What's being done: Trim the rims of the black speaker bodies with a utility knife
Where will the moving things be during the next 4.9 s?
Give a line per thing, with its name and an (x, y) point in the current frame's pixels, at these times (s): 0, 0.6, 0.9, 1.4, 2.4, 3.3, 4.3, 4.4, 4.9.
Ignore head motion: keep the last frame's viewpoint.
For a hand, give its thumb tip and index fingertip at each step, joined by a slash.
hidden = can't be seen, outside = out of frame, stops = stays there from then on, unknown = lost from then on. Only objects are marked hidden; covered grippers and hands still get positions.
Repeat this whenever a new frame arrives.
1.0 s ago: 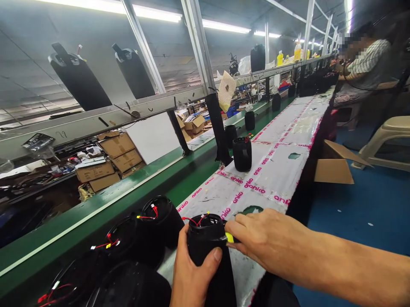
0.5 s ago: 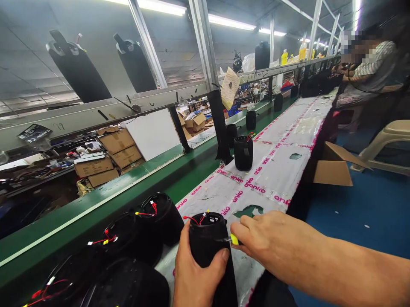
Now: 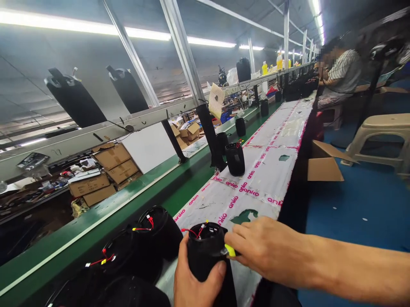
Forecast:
yellow and black utility knife: (230, 251) (230, 231) (232, 228) (225, 245) (225, 247) (224, 240) (231, 244) (231, 244) (228, 242)
left hand: (213, 250)/(191, 230) (209, 254)/(204, 228) (213, 258)/(208, 227) (213, 253)/(192, 226) (216, 256)/(192, 226) (213, 253)/(192, 225) (220, 257)/(205, 231) (221, 259)/(205, 232) (220, 259)/(200, 233)
right hand: (233, 249)/(233, 249) (225, 241)/(216, 226) (230, 235)/(220, 222) (228, 247)/(225, 248) (245, 243)/(232, 249) (224, 243)/(225, 244) (247, 240)/(237, 247) (252, 240)/(235, 245) (242, 240)/(234, 246)

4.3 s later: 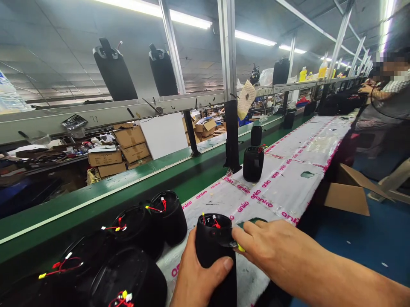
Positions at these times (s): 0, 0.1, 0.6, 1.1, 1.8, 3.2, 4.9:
yellow and black utility knife: (240, 247) (241, 247) (239, 244) (242, 234) (238, 247) (226, 246) hidden
black speaker body with wires: (215, 253) (217, 253) (215, 253) (212, 253) (215, 254) (209, 254) (199, 248)
left hand: (231, 256)/(215, 227) (231, 259)/(215, 228) (229, 258)/(209, 228) (223, 247)/(209, 225) (228, 255)/(203, 223) (223, 249)/(197, 224) unknown
right hand: (259, 248)/(248, 252) (265, 250)/(246, 250) (254, 247)/(245, 250) (237, 240)/(239, 241) (241, 248)/(242, 250) (236, 251)/(238, 261) (183, 235)/(168, 203)

